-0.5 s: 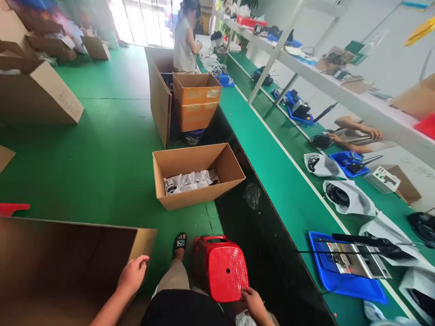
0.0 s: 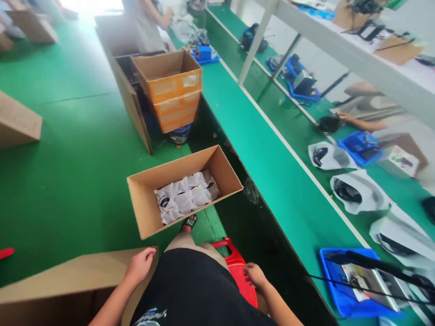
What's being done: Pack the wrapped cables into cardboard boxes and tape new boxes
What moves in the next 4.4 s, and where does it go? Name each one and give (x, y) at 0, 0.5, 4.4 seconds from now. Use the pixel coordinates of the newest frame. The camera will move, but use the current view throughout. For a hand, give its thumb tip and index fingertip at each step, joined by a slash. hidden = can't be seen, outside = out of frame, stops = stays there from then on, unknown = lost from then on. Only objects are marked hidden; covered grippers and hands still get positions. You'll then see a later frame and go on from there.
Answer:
left hand: (150, 255)/(157, 253) (230, 150)/(232, 151) (264, 162)/(261, 164)
right hand: (241, 267)/(243, 268) (284, 221)/(282, 217) (302, 203)/(301, 200)

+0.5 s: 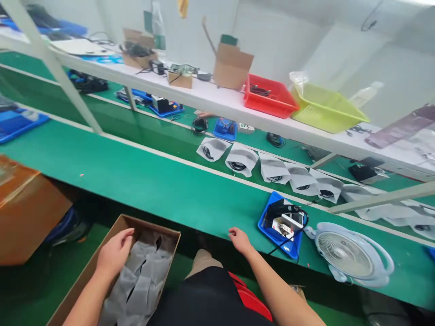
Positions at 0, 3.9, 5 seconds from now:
left hand: (128, 241)/(134, 234) (175, 210)/(177, 211) unknown
right hand: (230, 238)/(227, 234) (228, 209)/(226, 206) (276, 178)/(275, 177)

